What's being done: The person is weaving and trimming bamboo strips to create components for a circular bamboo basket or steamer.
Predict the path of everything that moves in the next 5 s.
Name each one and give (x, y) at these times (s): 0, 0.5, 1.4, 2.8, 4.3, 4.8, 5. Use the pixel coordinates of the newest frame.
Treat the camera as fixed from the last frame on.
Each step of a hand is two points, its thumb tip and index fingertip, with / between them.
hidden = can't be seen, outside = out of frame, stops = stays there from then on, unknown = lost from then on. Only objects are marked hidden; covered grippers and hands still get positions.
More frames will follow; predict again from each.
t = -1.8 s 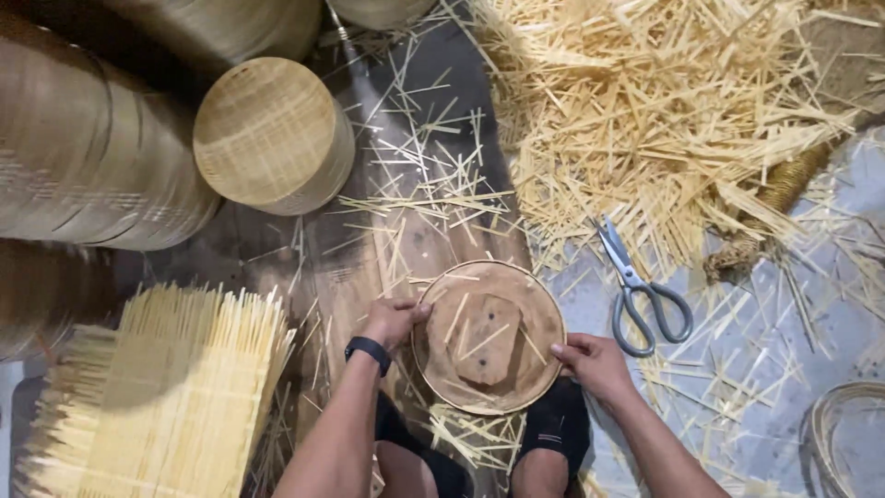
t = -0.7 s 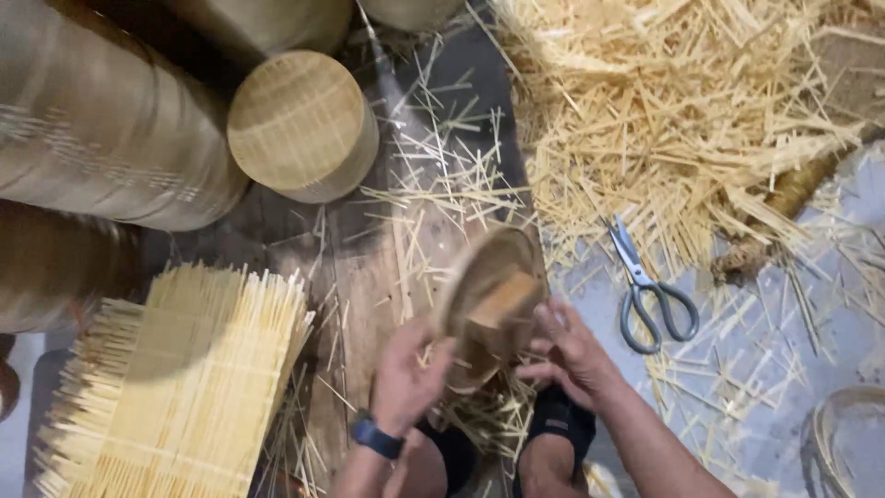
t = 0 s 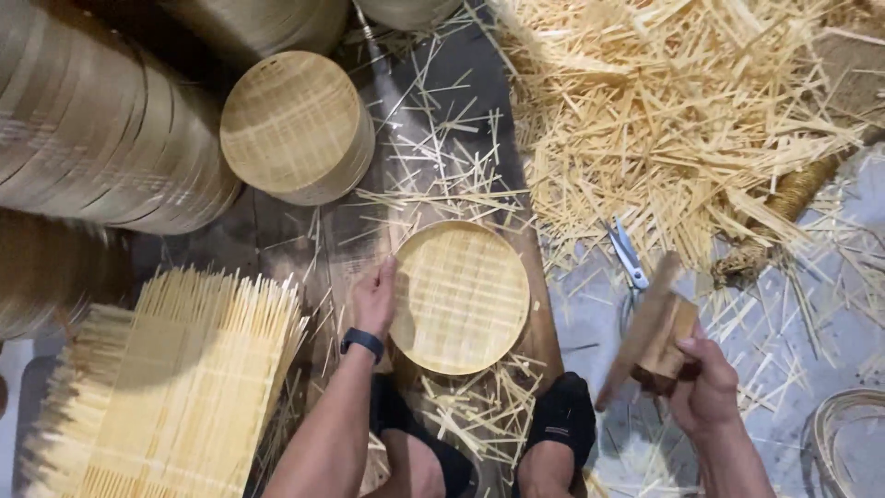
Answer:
round wooden mold with block handle: (650, 335) (657, 356) (662, 351) (477, 321) hidden hidden hidden
round woven bamboo tray: (458, 297) (472, 261) (271, 115) (281, 123) stops
woven bamboo mat: (180, 394) (180, 394) (180, 394) (168, 435) (473, 317) (484, 315) (485, 310)
thin bamboo hoop: (860, 448) (860, 448) (860, 448) (860, 448) (860, 448) outside outside
bunch of thin bamboo hoops: (855, 445) (855, 445) (855, 445) (855, 445) (855, 445) outside outside
left hand: (391, 262)/(398, 266) (473, 354)/(486, 319) (308, 191)/(320, 172) (228, 385)/(222, 374) (452, 361)/(453, 328) (481, 397)/(500, 342) (485, 393)/(498, 339)
right hand: (691, 335)/(656, 325) (641, 358)/(714, 331) (655, 362)/(720, 332) (540, 333)/(529, 341) (538, 357)/(561, 324) outside (880, 486)/(884, 473)

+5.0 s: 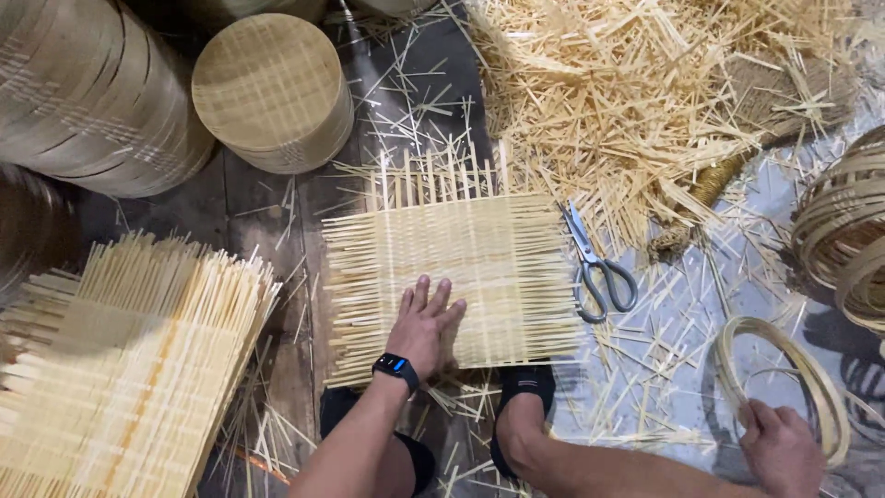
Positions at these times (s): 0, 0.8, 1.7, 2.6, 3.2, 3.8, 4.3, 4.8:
thin bamboo hoop: (781, 391) (775, 324) outside (547, 362) (480, 297) (443, 275) (442, 280) (443, 286)
bunch of thin bamboo hoops: (781, 391) (754, 336) (741, 335) stops
left hand: (450, 355)/(462, 305) (454, 361)/(466, 299) (495, 274)/(541, 310) (395, 233)/(401, 264) (379, 232)/(385, 255) (380, 281)/(373, 271) (383, 296)/(374, 273) (380, 285)/(374, 282)
right hand: (751, 415)/(753, 406) (756, 356)/(753, 347) (518, 354)/(521, 334) (631, 234)/(594, 255) (580, 237)/(554, 242) (515, 265)/(518, 247) (506, 248)/(514, 246) (511, 249)/(519, 248)

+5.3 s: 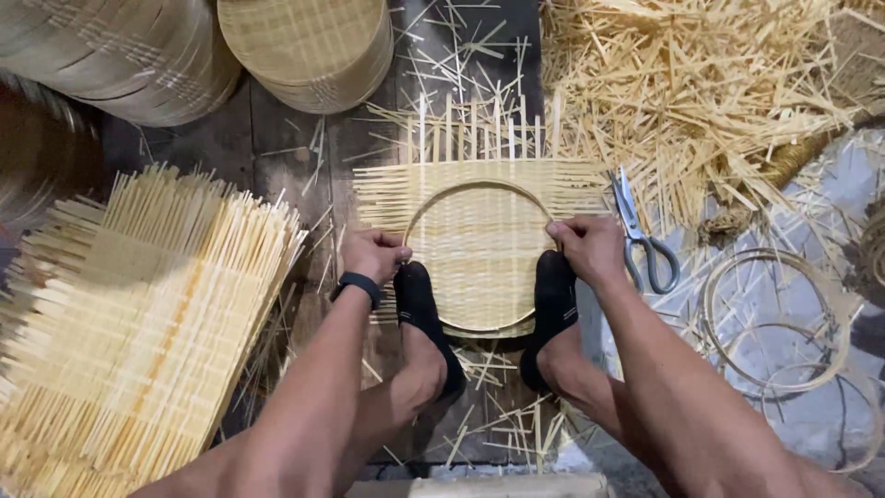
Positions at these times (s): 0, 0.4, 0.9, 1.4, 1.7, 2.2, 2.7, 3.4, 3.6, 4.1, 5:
round wooden mold with block handle: hidden hidden hidden hidden hidden hidden (493, 253) (510, 228) (500, 242) (504, 252) (495, 270)
woven bamboo mat: (480, 249) (506, 239) (494, 245) (486, 252) (488, 256) (490, 266) (497, 253) (512, 233) (503, 249) (503, 259) (496, 272)
thin bamboo hoop: (481, 257) (508, 251) (493, 256) (485, 258) (487, 260) (490, 267) hidden hidden hidden hidden hidden
large gray-handled scissors: (637, 238) (637, 238) (637, 238) (637, 238) (637, 238) (637, 238) (636, 251) (639, 265) (619, 261) (591, 234) (572, 229)
left hand: (407, 251)/(399, 245) (493, 174)/(491, 163) (482, 186)/(480, 185) (480, 175)/(462, 194) (468, 168)/(465, 178) (470, 191)/(454, 200) (466, 326)/(486, 300) (522, 264)/(516, 190) (506, 285)/(529, 219) (495, 284)/(507, 214) (475, 288)/(527, 256)
right hand: (550, 230)/(559, 234) (452, 316)/(460, 261) (498, 183)/(497, 172) (527, 174)/(535, 178) (528, 180)/(533, 207) (605, 183)/(592, 190) (643, 291)/(655, 282) (617, 293)/(638, 287) (605, 282)/(624, 256) (595, 250)/(613, 241) (585, 249)/(596, 236)

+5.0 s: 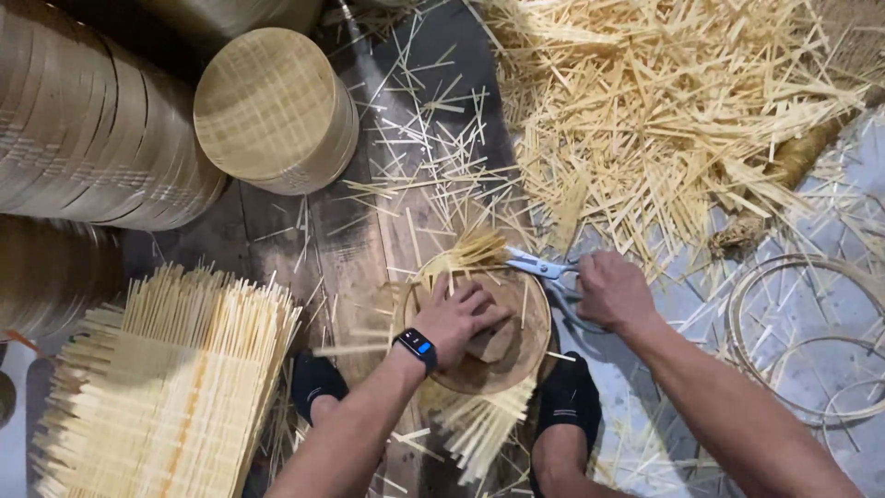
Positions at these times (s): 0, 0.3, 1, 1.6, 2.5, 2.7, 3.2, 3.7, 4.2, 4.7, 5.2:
large gray-handled scissors: (556, 275) (569, 284) (556, 271) (555, 278) (554, 270) (564, 272) (559, 273) (546, 271) (556, 273) (709, 322) (714, 191)
left hand: (464, 350)/(512, 311) (525, 343)/(448, 311) (506, 334)/(473, 295) (495, 362)/(493, 285) (526, 344)/(492, 298) (515, 356)/(498, 305) (528, 335)/(479, 277) (515, 370)/(511, 292) (500, 358)/(508, 291) (490, 330)/(441, 300) (465, 291)/(439, 277)
right hand: (581, 291)/(590, 275) (589, 304)/(603, 277) (582, 303)/(590, 280) (582, 282)/(587, 259) (582, 282)/(584, 262) (601, 303)/(604, 289) (584, 292)/(581, 274) (590, 299)/(604, 275) (615, 283)/(621, 273) (709, 341)/(735, 340) (694, 219)/(727, 234)

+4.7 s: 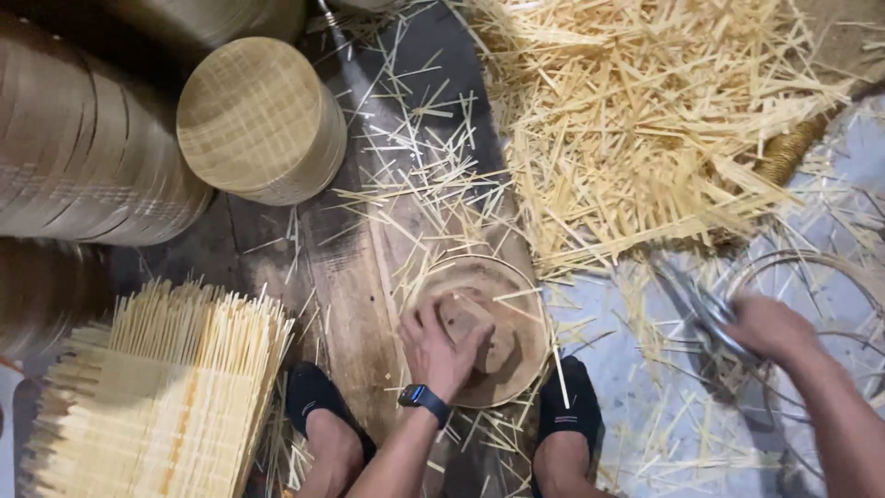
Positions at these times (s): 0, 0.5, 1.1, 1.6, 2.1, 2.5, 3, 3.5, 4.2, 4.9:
round wooden mold with block handle: (473, 329) (481, 332) (482, 334) (482, 330) (488, 342) (488, 308) (483, 311) (530, 287) (537, 303) (504, 308)
woven bamboo mat: (473, 329) (481, 332) (482, 334) (482, 330) (488, 342) (487, 308) (471, 308) (523, 272) (528, 284) (399, 299)
large gray-handled scissors: (702, 307) (703, 176) (634, 254) stops
left hand: (483, 324)/(432, 296) (457, 286)/(430, 272) (493, 253)/(486, 254) (405, 284)/(402, 298) (418, 320)/(413, 319) (454, 371)/(457, 368) (434, 339)/(429, 315) (508, 353)/(453, 291) (503, 347)/(491, 300) (298, 278)/(320, 291)
right hand: (704, 326)/(730, 324) (685, 205)/(718, 218) (540, 303)/(546, 304) (624, 278)/(603, 279) (557, 327)/(557, 327) (545, 343)/(543, 348) (480, 334)/(526, 265) (545, 304)/(524, 296) (561, 307)/(521, 300) (570, 313)/(526, 311)

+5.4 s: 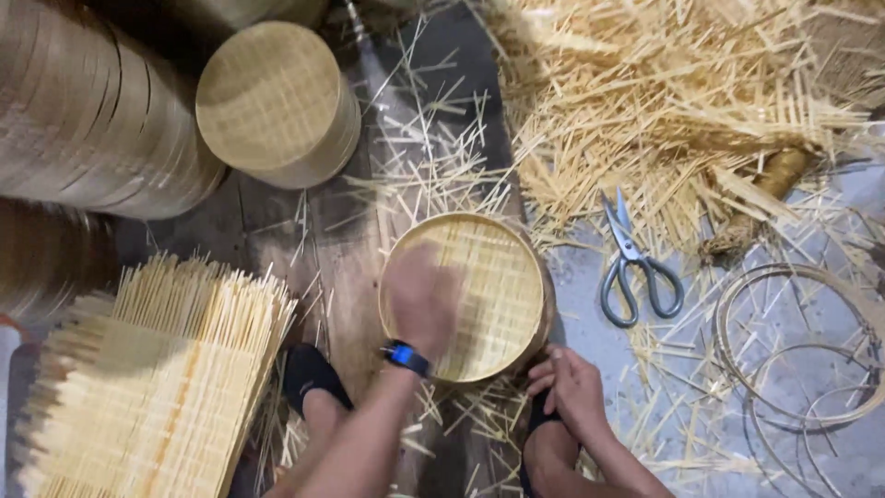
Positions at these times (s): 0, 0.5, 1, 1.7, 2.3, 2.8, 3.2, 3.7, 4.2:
round wooden mold with block handle: (498, 318) (496, 329) (480, 310) (484, 303) (483, 303) (485, 304) (484, 302) (477, 302) (441, 307)
woven bamboo mat: (462, 297) (470, 244) (261, 96) (264, 93) (259, 95) (264, 96) (264, 94) (271, 99) (271, 99)
left hand: (456, 271)/(437, 249) (441, 316)/(451, 303) (282, 172)/(290, 150) (285, 174)/(291, 156) (289, 164)/(288, 155) (283, 165)/(289, 155) (283, 168)/(292, 159) (261, 404)/(197, 347) (247, 399)/(225, 375)
right hand: (557, 351)/(543, 353) (559, 350)/(546, 359) (564, 364)/(551, 369) (567, 361)/(553, 363) (567, 358)/(553, 360) (569, 359)/(556, 359) (570, 359)/(555, 359) (562, 341)/(547, 355) (514, 357)/(507, 362)

